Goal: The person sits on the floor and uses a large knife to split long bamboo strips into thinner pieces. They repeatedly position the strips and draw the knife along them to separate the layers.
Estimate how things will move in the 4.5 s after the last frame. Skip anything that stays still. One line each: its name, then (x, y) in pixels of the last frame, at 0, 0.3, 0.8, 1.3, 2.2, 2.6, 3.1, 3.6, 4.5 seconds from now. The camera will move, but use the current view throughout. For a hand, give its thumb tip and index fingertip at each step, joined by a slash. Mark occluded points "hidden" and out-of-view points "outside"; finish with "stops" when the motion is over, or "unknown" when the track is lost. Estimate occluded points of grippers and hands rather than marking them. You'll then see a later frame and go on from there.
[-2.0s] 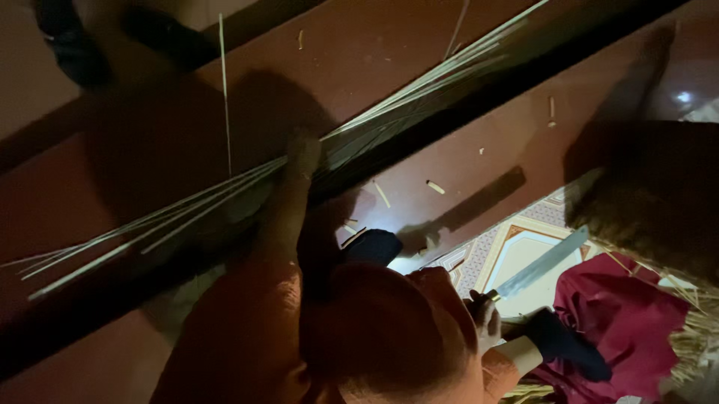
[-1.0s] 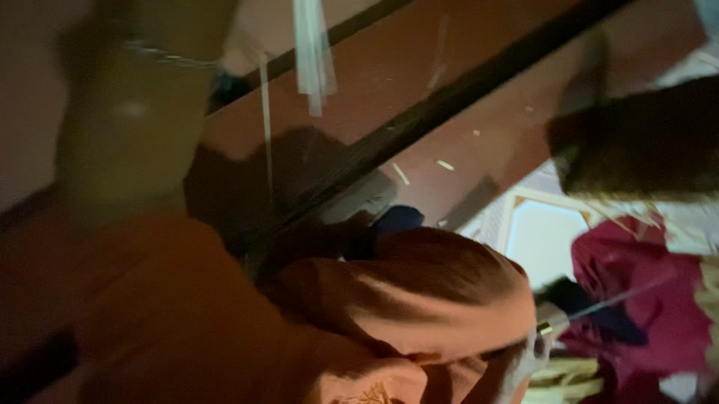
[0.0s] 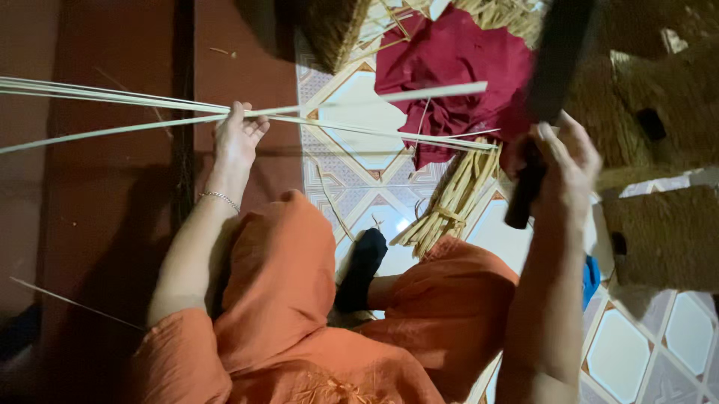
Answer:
large knife with wooden handle: (553, 79) (592, 70) (591, 91) (584, 113) (517, 89) (469, 115) (458, 123) (510, 111) (474, 122)
bundle of thin bamboo strips: (213, 109) (272, 110) (303, 115) (333, 131) stops
long flat bamboo strip: (242, 113) (249, 108) (264, 96) (285, 80) (293, 110) (280, 97) (276, 91) (269, 90) (290, 99)
left hand: (234, 98)/(246, 102) (264, 114)/(267, 117) (265, 114)/(270, 119) (216, 57)/(226, 63) (444, 116)/(445, 107) (427, 114)/(425, 115) (418, 118)/(415, 118) (421, 125)/(419, 126) (427, 143)/(423, 143)
right hand: (545, 123)/(543, 106) (565, 105)/(552, 116) (549, 117)/(536, 123) (575, 124)/(537, 108) (475, 122)/(455, 119) (499, 141)/(433, 146) (485, 135)/(427, 150) (515, 147)/(454, 136) (484, 171)/(431, 167)

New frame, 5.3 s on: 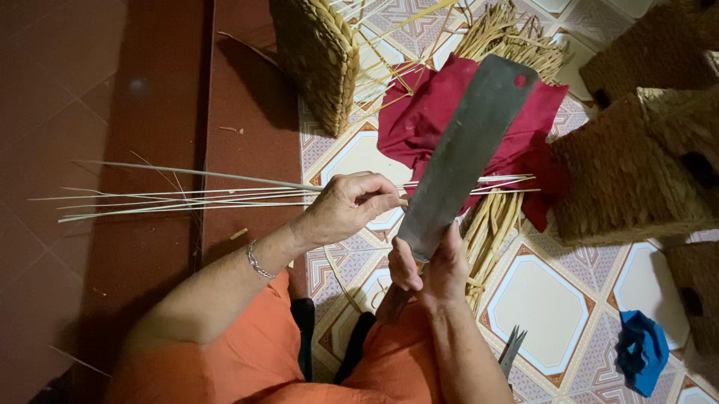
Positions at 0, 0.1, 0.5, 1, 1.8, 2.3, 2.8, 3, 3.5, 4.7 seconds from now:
large knife with wooden handle: (452, 174) (454, 174) (459, 173) (458, 173) (457, 172) (449, 172) (472, 167) (462, 171) (459, 170) (462, 163)
left hand: (396, 201)/(396, 200) (397, 202)/(398, 202) (398, 204)/(398, 204) (396, 203)/(396, 204) (398, 209)/(393, 208) (397, 211)/(393, 207) (397, 202)/(388, 211) (394, 202)/(383, 213) (396, 203)/(385, 207) (402, 205)/(397, 204)
right hand: (463, 221)/(401, 215) (465, 221)/(404, 204) (465, 220)/(404, 206) (464, 226)/(401, 206) (462, 227)/(409, 262) (460, 216)/(413, 259) (478, 217)/(410, 234) (474, 211)/(403, 199) (473, 207)/(406, 206) (472, 207)/(406, 198)

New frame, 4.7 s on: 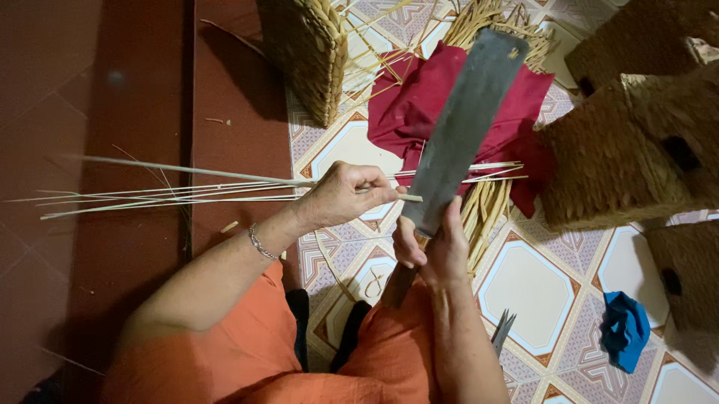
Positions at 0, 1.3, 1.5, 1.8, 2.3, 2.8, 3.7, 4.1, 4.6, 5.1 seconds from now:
large knife with wooden handle: (452, 151) (450, 153) (440, 153) (427, 152) (453, 155) (488, 155) (391, 140) (432, 149) (489, 152) (397, 151)
long flat bamboo strip: (247, 176) (253, 184) (251, 186) (258, 186) (241, 191) (285, 188) (282, 194) (305, 191) (316, 174) (381, 173)
left hand: (394, 196)/(388, 196) (425, 213)/(434, 182) (418, 201)/(422, 187) (408, 194)/(402, 188) (357, 141)/(358, 147) (316, 114)/(320, 117) (425, 196)/(418, 160) (358, 130)/(359, 132) (214, 75)/(216, 72) (332, 117)/(333, 94)
right hand: (463, 196)/(397, 189) (465, 188)/(418, 206) (455, 188)/(410, 205) (445, 181)/(405, 206) (472, 171)/(432, 200) (503, 169)/(457, 174) (407, 167)/(387, 190) (450, 161)/(422, 190) (505, 173)/(457, 169) (414, 162)/(386, 180)

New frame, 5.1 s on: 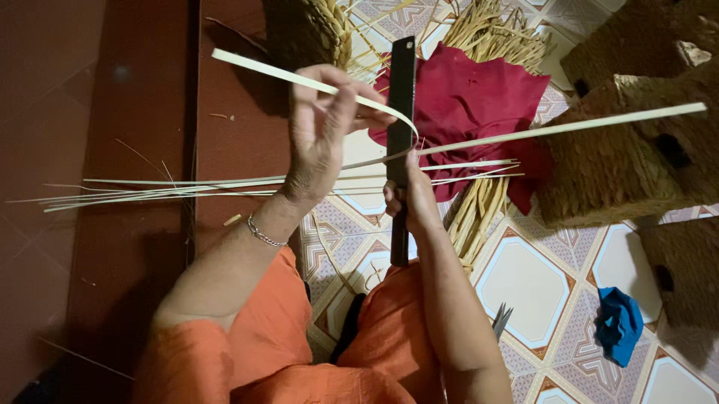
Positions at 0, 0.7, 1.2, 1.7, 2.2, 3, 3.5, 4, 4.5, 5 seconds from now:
large knife with wooden handle: (400, 140) (440, 140) (467, 129) (385, 135) (387, 135) (420, 120) (370, 130) (390, 135) (429, 135) (370, 134)
long flat bamboo strip: (388, 158) (369, 150) (368, 147) (404, 147) (410, 142) (377, 144) (396, 153) (375, 152) (364, 143) (385, 153)
left hand: (348, 96)/(348, 76) (304, 78)/(313, 85) (256, 62)/(273, 64) (349, 90)/(350, 70) (367, 122)/(366, 133) (304, 73)/(319, 86) (391, 141)/(376, 116) (336, 109)/(341, 121) (245, 75)/(261, 90) (325, 86)/(340, 94)
right hand: (417, 151)/(388, 170) (461, 146)/(425, 167) (485, 150)/(438, 173) (401, 144)/(376, 162) (405, 140)/(381, 165) (439, 134)/(405, 170) (380, 146)/(369, 176) (407, 136)/(383, 160) (446, 139)/(420, 158) (387, 142)/(361, 164)

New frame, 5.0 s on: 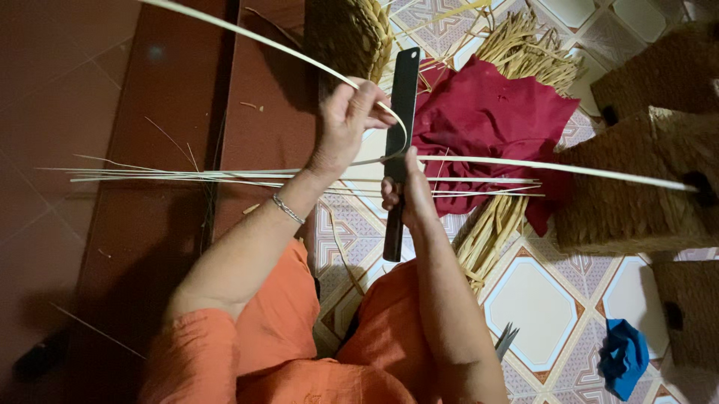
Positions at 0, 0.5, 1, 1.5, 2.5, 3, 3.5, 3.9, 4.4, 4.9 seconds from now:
large knife with wooden handle: (399, 137) (373, 137) (412, 137) (411, 118) (358, 127) (374, 111) (348, 125) (350, 109) (347, 99) (345, 103)
long flat bamboo strip: (413, 157) (407, 156) (362, 148) (376, 139) (378, 142) (405, 126) (383, 140) (460, 129) (377, 129) (358, 139)
left hand: (367, 85)/(379, 95) (389, 129)/(381, 140) (274, 83)/(287, 99) (294, 68)/(309, 85) (365, 87)/(366, 93) (354, 193)/(393, 135) (247, 26)/(275, 39) (504, 107)/(520, 37) (308, 140)/(306, 139) (310, 146)/(303, 150)
right hand: (415, 147)/(386, 166) (389, 148)/(372, 173) (429, 137)/(398, 156) (429, 131)/(394, 148) (374, 127)/(359, 169) (395, 116)/(371, 139) (361, 124)/(342, 155) (354, 143)/(349, 164) (377, 122)/(342, 151) (373, 134)/(323, 159)

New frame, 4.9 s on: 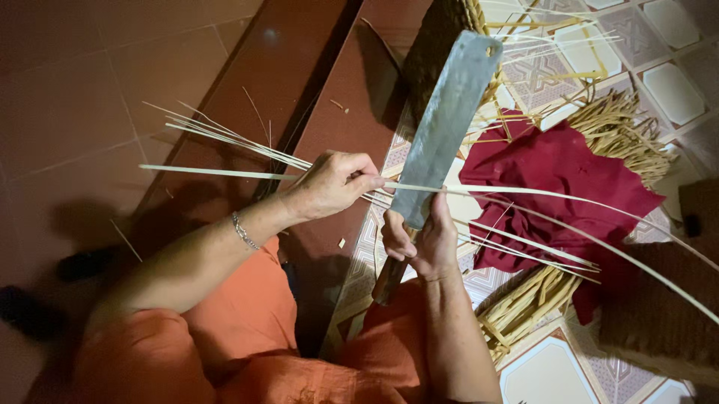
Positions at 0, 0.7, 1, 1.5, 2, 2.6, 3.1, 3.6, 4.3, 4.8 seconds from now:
large knife with wooden handle: (431, 151) (419, 147) (427, 148) (422, 153) (413, 152) (445, 147) (421, 162) (375, 149) (421, 186) (432, 195)
long flat bamboo strip: (433, 189) (428, 187) (433, 189) (436, 187) (434, 183) (458, 171) (436, 173) (417, 175) (400, 199) (358, 212)
left hand: (383, 180)/(374, 182) (380, 186)/(371, 188) (366, 185)/(360, 188) (373, 186)/(363, 191) (375, 185)/(370, 189) (349, 181)/(347, 179) (370, 177)/(373, 174) (422, 178)/(414, 166) (299, 152)/(315, 161) (199, 147)/(218, 153)
right hand: (448, 188)/(392, 198) (434, 186)/(381, 204) (442, 181)/(394, 219) (438, 184)/(379, 194) (431, 179)/(381, 198) (460, 168)/(422, 185) (439, 169)/(413, 192) (400, 182)/(390, 209) (437, 186)/(416, 209) (448, 195)/(427, 210)

